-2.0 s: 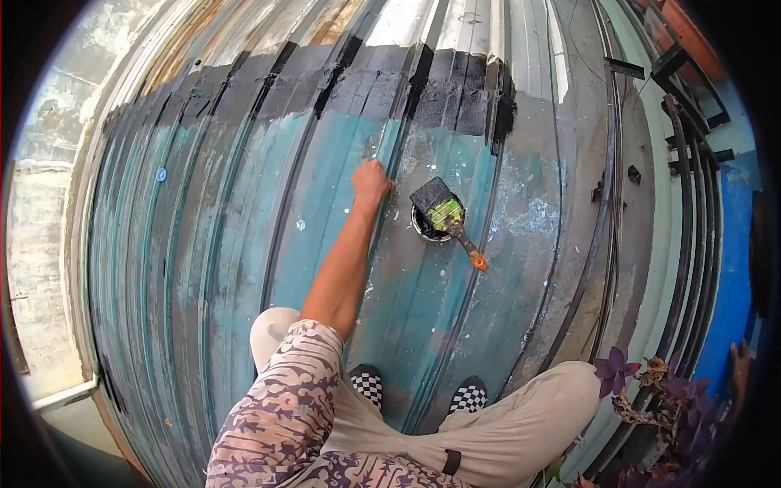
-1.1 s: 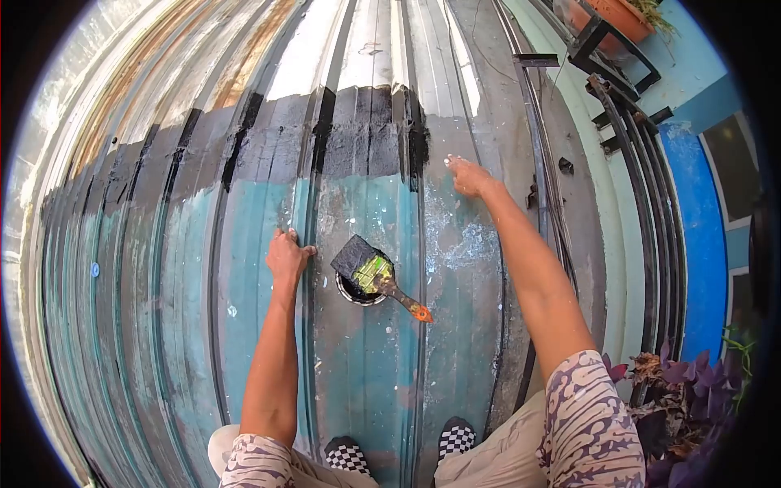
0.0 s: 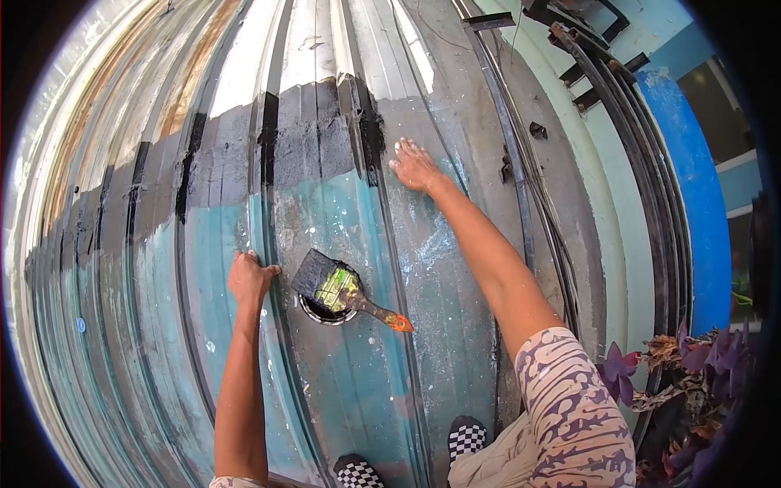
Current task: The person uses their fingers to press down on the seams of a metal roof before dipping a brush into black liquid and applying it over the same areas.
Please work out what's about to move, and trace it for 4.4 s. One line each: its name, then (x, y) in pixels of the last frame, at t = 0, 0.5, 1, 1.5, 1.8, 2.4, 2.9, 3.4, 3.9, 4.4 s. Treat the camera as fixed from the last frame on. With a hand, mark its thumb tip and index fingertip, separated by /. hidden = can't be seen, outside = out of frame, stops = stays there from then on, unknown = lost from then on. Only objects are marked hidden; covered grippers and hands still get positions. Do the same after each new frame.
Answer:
right hand: (394, 162)/(398, 142) (434, 228)/(445, 236) (409, 166)/(418, 146) (483, 112)/(491, 107) (482, 131)/(493, 128) (432, 144)/(426, 128) (424, 157)/(423, 139) (411, 130)/(426, 113) (402, 118)/(409, 97) (416, 158)/(417, 145)

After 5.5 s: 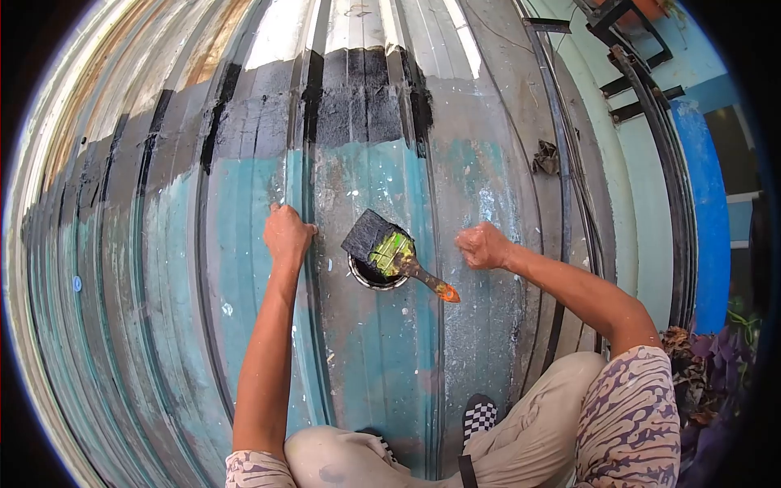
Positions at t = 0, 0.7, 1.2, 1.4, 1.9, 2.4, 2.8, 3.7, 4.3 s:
paintbrush with green ferrule and orange-tipped handle: (400, 257) (400, 257) (400, 257) (400, 257) (399, 254) (445, 229) (396, 266) (412, 231) (437, 222)
right hand: (472, 244)/(453, 228) (493, 254)/(488, 229) (500, 248)/(500, 234) (489, 270)/(495, 272) (450, 286)/(450, 277) (475, 219)/(471, 208) (421, 271)/(423, 257) (442, 200)/(438, 206) (476, 197)/(458, 207)

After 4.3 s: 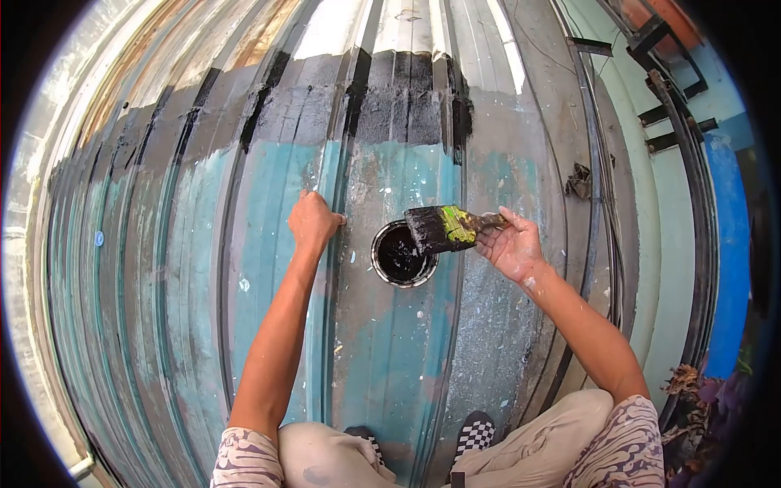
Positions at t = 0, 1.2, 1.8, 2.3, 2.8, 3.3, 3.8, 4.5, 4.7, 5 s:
paintbrush with green ferrule and orange-tipped handle: (464, 227) (486, 95) (489, 100) (485, 83) (495, 89) (473, 63) (473, 81) (520, 70) (518, 103) (522, 75)
right hand: (505, 207)/(487, 215) (490, 83)/(486, 77) (497, 88)/(497, 81) (494, 71)/(496, 69) (500, 76)/(502, 77) (484, 67)/(479, 60) (481, 82)/(476, 80) (530, 72)/(522, 65) (530, 99)/(525, 96) (530, 80)/(525, 72)

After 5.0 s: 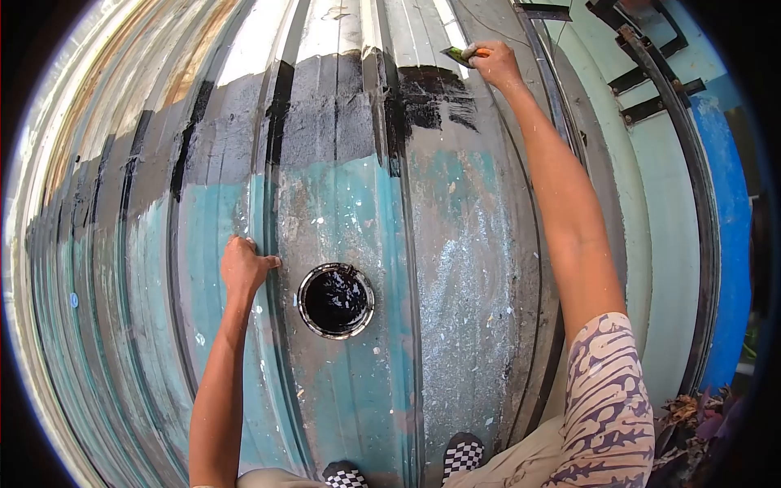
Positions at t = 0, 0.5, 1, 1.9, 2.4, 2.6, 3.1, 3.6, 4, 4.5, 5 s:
paintbrush with green ferrule and orange-tipped handle: (463, 56) (466, 79) (473, 101) (476, 101) (464, 86) (468, 103) (471, 134) (315, 290) (314, 316) (336, 290) (385, 254)
right hand: (472, 60)/(464, 52) (471, 72)/(472, 67) (474, 89)/(469, 86) (483, 93)/(475, 88) (470, 85)/(465, 84) (476, 103)/(470, 99) (463, 105)/(462, 105) (340, 272)/(324, 225) (334, 326)/(327, 308) (349, 278)/(347, 270) (410, 223)/(402, 224)

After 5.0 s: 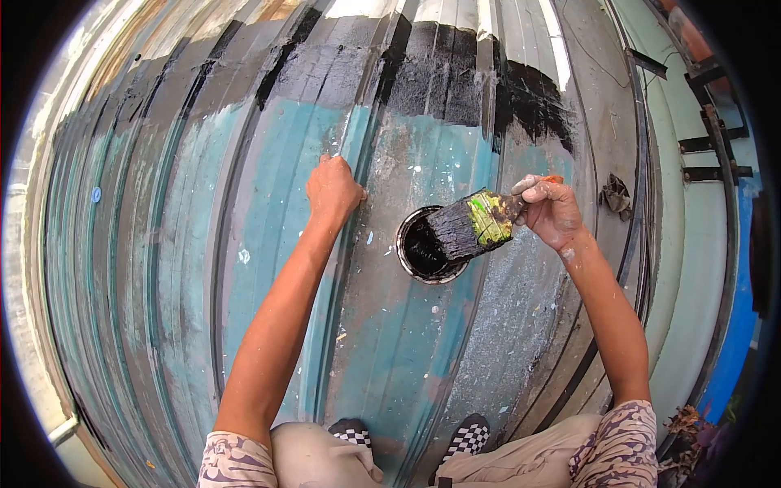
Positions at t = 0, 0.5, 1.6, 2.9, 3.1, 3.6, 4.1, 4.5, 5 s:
paintbrush with green ferrule and orange-tipped handle: (498, 213) (546, 161) (561, 124) (546, 115) (536, 86) (543, 94) (556, 111) (561, 111) (551, 126)
right hand: (530, 193)/(521, 192) (575, 157)/(562, 152) (562, 115)/(570, 118) (543, 117)/(551, 116) (536, 90)/(546, 88) (538, 91)/(545, 94) (559, 108)/(567, 112) (563, 108)/(571, 117) (552, 125)/(560, 128)

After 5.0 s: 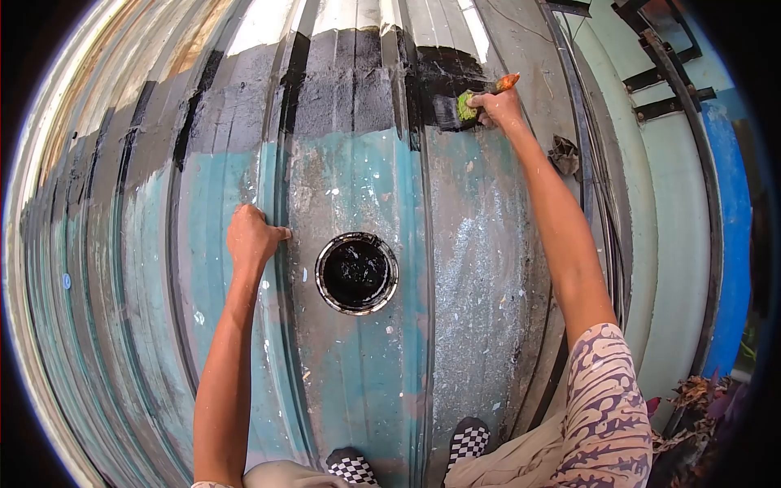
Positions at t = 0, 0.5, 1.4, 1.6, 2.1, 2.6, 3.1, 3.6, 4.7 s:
paintbrush with green ferrule and orange-tipped handle: (472, 104) (492, 94) (492, 69) (491, 88) (485, 97) (487, 91) (494, 97) (496, 114) (390, 269)
right hand: (474, 102)/(484, 103) (488, 89)/(498, 91) (496, 68)/(496, 63) (498, 100)/(497, 92) (489, 96)/(488, 95) (488, 90)/(486, 90) (496, 94)/(495, 94) (501, 109)/(500, 114) (399, 272)/(414, 264)

